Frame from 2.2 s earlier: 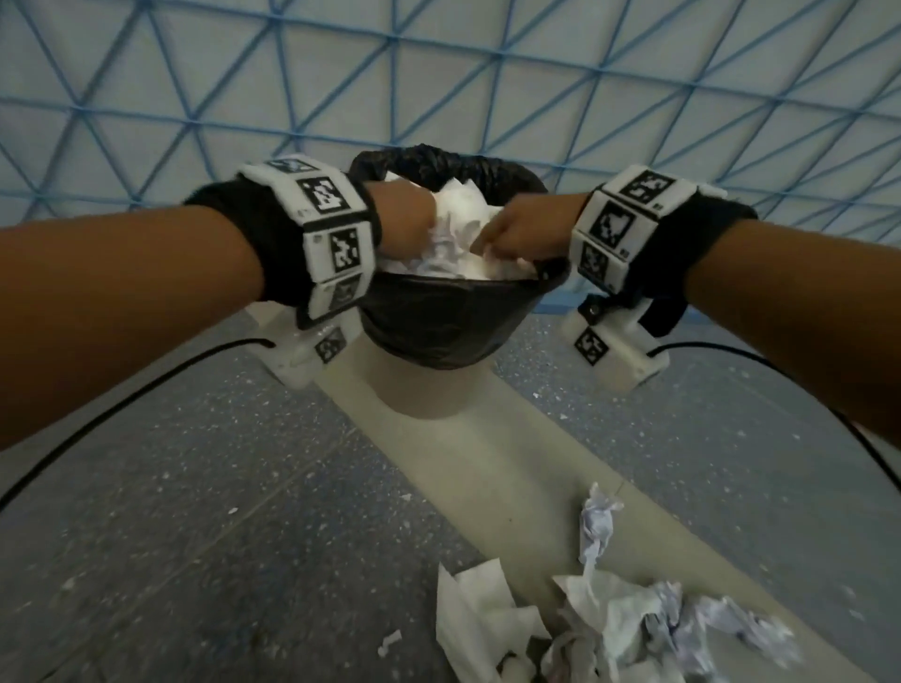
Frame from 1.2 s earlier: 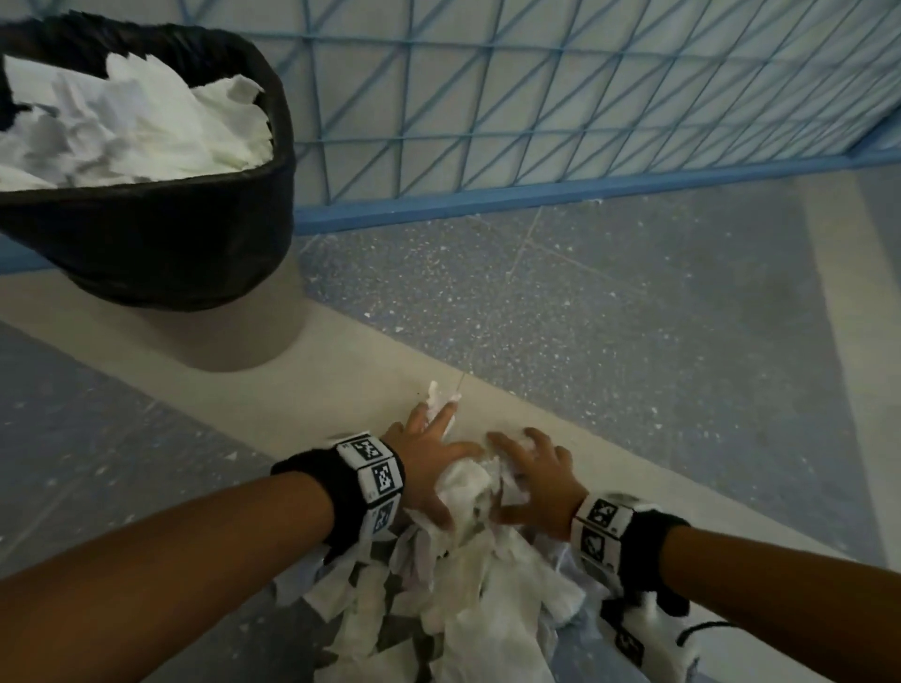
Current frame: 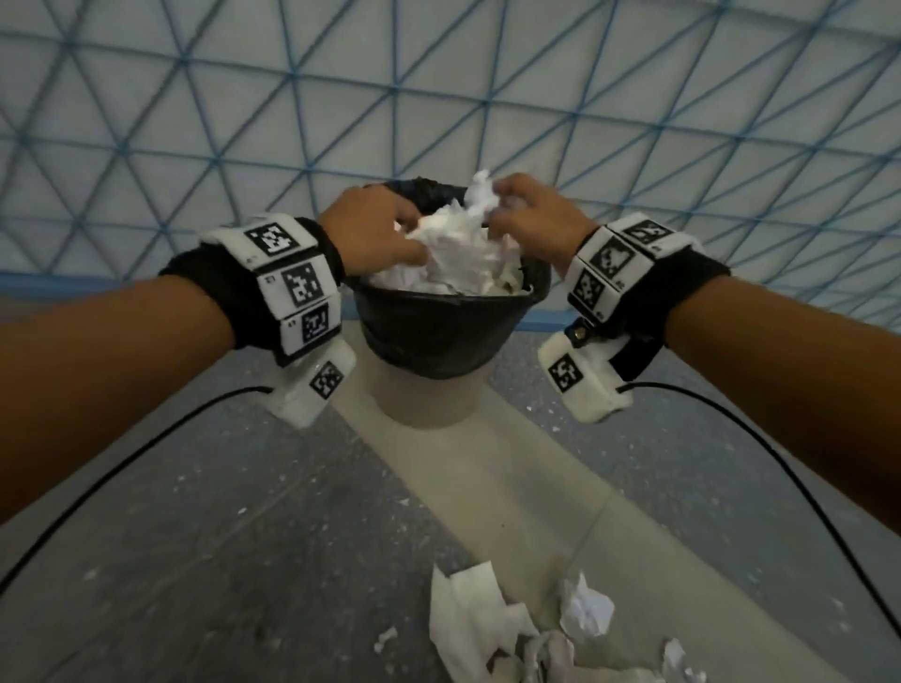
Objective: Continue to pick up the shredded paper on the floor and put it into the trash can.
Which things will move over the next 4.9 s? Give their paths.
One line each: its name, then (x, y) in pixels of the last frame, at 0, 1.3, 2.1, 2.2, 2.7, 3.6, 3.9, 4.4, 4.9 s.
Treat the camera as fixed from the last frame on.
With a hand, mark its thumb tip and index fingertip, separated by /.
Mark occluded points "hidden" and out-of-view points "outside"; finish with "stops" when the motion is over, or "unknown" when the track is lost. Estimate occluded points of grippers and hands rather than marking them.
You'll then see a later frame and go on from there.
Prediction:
bunch of crumpled white paper: (459, 237) (433, 236) (435, 239) (435, 239) (435, 239) hidden hidden hidden hidden
folded white paper piece: (476, 620) (476, 620) (505, 604) (491, 575) (503, 617) (435, 127) (396, 243) hidden hidden
crumpled white paper ball: (586, 608) (586, 608) (553, 632) (562, 615) outside (606, 182) (467, 253) hidden hidden
left hand: (447, 257)/(418, 252) (419, 246)/(414, 174) (483, 618)/(497, 598) (482, 585)/(484, 575) outside/(530, 637) (442, 156)/(427, 118) (403, 271)/(393, 254) (431, 254)/(404, 269) (438, 253)/(419, 247)
right hand: (484, 227)/(475, 199) (534, 294)/(534, 248) (543, 630)/(540, 593) (554, 613)/(548, 578) outside/(578, 637) (600, 170)/(632, 108) (480, 260)/(479, 230) (463, 277)/(459, 260) (497, 270)/(503, 218)

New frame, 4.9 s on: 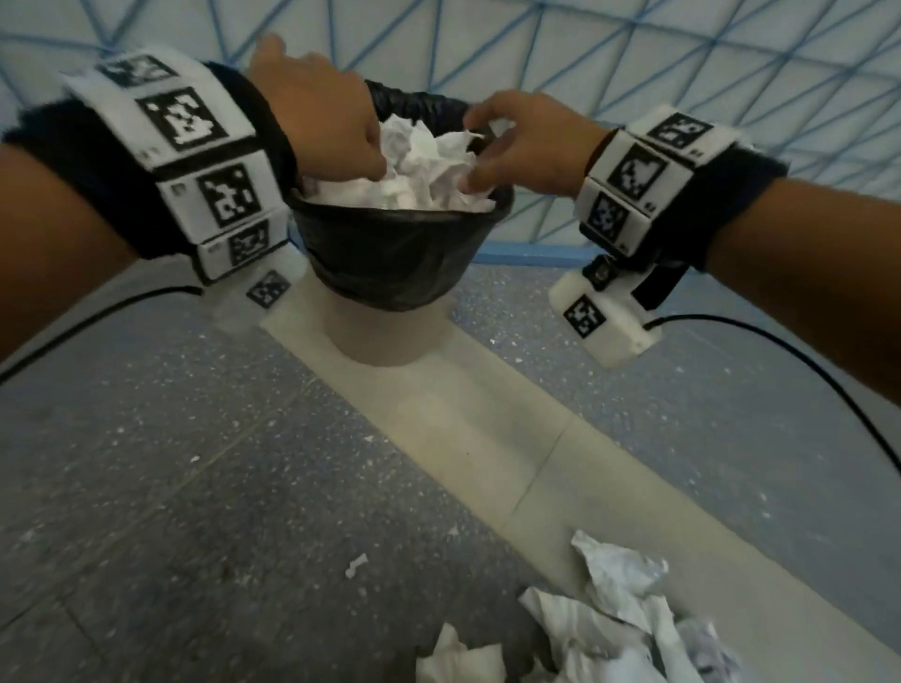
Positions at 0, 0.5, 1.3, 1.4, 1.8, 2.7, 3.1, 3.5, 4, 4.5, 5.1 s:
creased white paper piece: (617, 570) (617, 570) (591, 535) (585, 510) (592, 597) (538, 423) (396, 18) hidden hidden hidden hidden
crumpled lavender-white paper wad: (707, 649) (707, 649) (686, 598) (691, 592) (660, 597) (595, 493) (501, 52) hidden hidden hidden hidden
left hand: (390, 162)/(367, 156) (603, 476)/(641, 457) (569, 526)/(590, 526) (559, 508)/(591, 514) (568, 638)/(605, 611) (521, 405)/(540, 409) (382, 35)/(374, 8) (373, 185)/(376, 202) (392, 129)/(402, 104) (403, 157)/(387, 152) (488, 657)/(518, 625)
right hand: (457, 182)/(463, 122) (681, 513)/(693, 467) (655, 598)/(651, 573) (672, 586)/(663, 567) (644, 594)/(628, 567) (575, 475)/(547, 432) (504, 61)/(514, 12) (417, 205)/(410, 189) (459, 140)/(460, 106) (500, 177)/(483, 171) (578, 621)/(569, 545)

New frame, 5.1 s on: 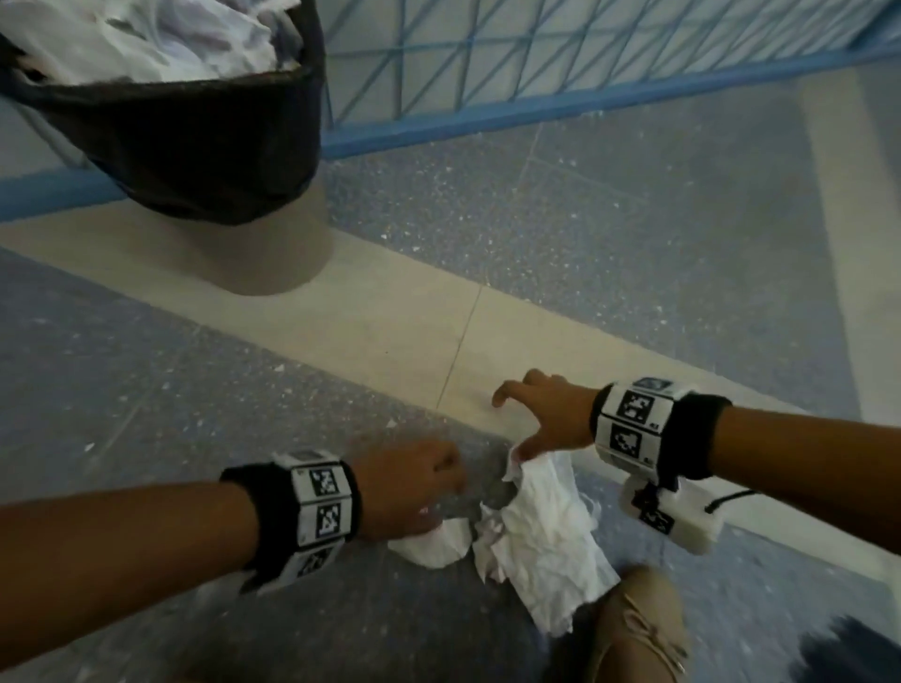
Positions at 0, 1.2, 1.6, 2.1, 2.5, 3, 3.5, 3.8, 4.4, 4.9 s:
large wrinkled white paper sheet: (549, 542) (569, 471) (547, 470) (516, 433) (500, 434) (386, 21) hidden hidden hidden hidden
torn white paper piece: (432, 544) (502, 521) (465, 444) (438, 413) (430, 502) (371, 305) (166, 64) hidden hidden hidden
left hand: (440, 509)/(464, 477) (485, 503)/(497, 484) (462, 453)/(456, 433) (435, 422)/(446, 400) (428, 505)/(440, 456) (385, 317)/(387, 281) (143, 63)/(105, 57) (153, 80)/(162, 97) (139, 3)/outside outside/(112, 28)
right hand: (512, 455)/(495, 399) (586, 434)/(564, 415) (529, 557)/(528, 450) (535, 452)/(518, 410) (508, 435)/(497, 389) (399, 86)/(407, 40) (188, 70)/(193, 64) (229, 41)/(199, 5) (176, 58)/(248, 94) (199, 6)/(226, 17)

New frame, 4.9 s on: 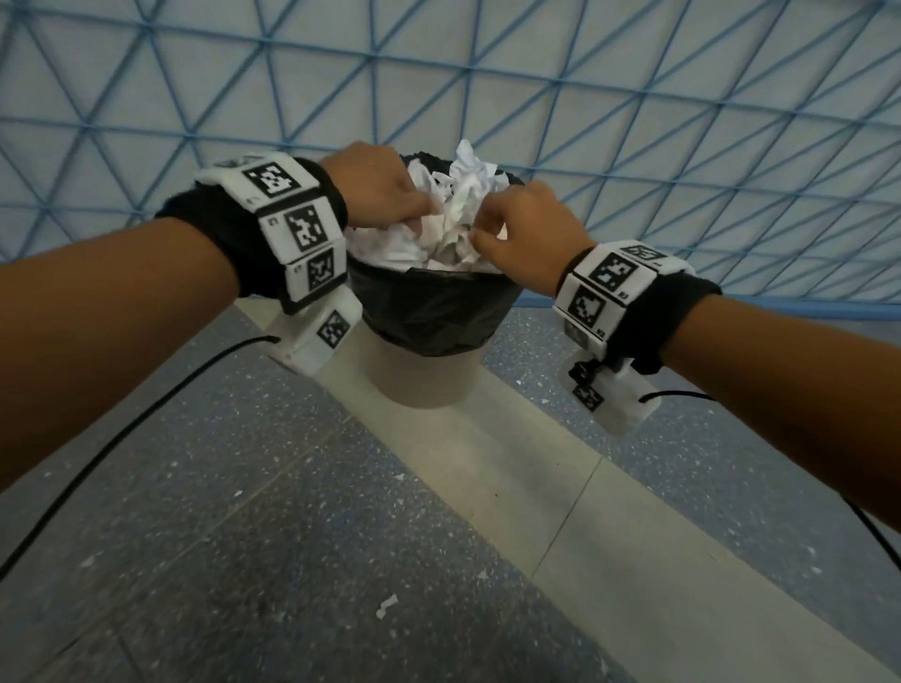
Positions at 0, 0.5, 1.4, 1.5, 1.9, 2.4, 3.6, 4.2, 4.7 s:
left hand: (443, 201)/(411, 230) (394, 243)/(419, 222) (431, 234)/(411, 244) (411, 238)/(412, 239) (407, 243)/(409, 248) (430, 238)/(424, 258) (585, 471)/(592, 459) (391, 239)/(351, 237) (410, 256)/(401, 258)
right hand: (471, 228)/(481, 232) (477, 271)/(450, 215) (450, 275)/(432, 276) (454, 273)/(432, 275) (463, 195)/(421, 172) (448, 214)/(433, 228) (589, 484)/(597, 468) (439, 217)/(461, 201) (436, 251)/(430, 252)

